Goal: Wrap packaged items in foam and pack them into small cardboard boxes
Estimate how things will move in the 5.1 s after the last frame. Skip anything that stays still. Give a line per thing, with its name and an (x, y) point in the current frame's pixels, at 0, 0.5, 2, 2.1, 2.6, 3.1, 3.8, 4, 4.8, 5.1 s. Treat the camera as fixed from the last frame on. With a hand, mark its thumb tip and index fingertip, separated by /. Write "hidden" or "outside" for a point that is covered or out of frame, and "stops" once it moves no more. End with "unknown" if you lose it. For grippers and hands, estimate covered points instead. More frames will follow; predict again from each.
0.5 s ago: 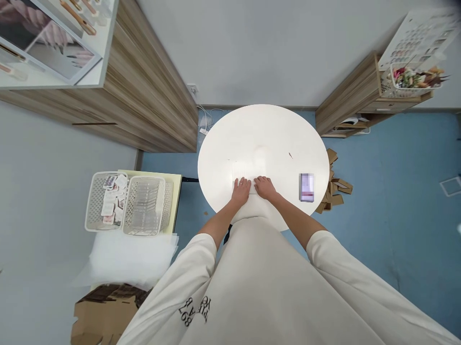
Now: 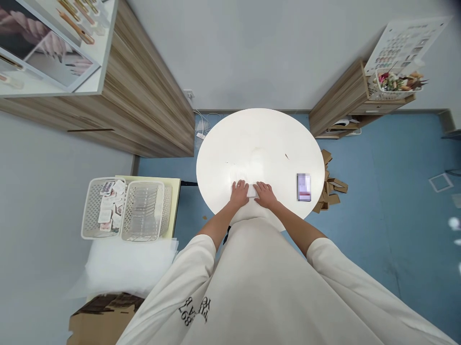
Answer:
white foam wrapping sheet: (251, 193) (251, 198) (251, 193) (252, 192) (245, 186) (241, 186) (240, 184) (242, 184) (250, 181) (249, 181)
left hand: (247, 198)/(248, 186) (248, 198)/(249, 194) (247, 201)/(254, 193) (246, 202)/(253, 193) (243, 203)/(250, 192) (235, 199)/(234, 190) (238, 191)/(232, 189) (241, 192)/(236, 190) (251, 193)/(251, 190) (252, 195)/(251, 189)
right hand: (256, 199)/(254, 185) (254, 199)/(254, 195) (261, 192)/(263, 191) (262, 192)/(263, 191) (255, 195)/(253, 190) (252, 195)/(250, 189) (251, 195)/(250, 188) (251, 195)/(250, 189) (257, 199)/(253, 189) (258, 199)/(252, 194)

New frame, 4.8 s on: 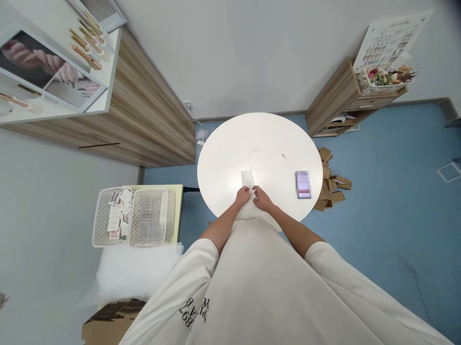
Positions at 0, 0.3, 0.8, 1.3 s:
left hand: (251, 193)/(251, 191) (251, 196)/(250, 190) (247, 200)/(252, 190) (249, 206)/(250, 196)
right hand: (257, 199)/(252, 189) (258, 199)/(251, 195) (259, 201)/(252, 194) (256, 204)/(251, 200)

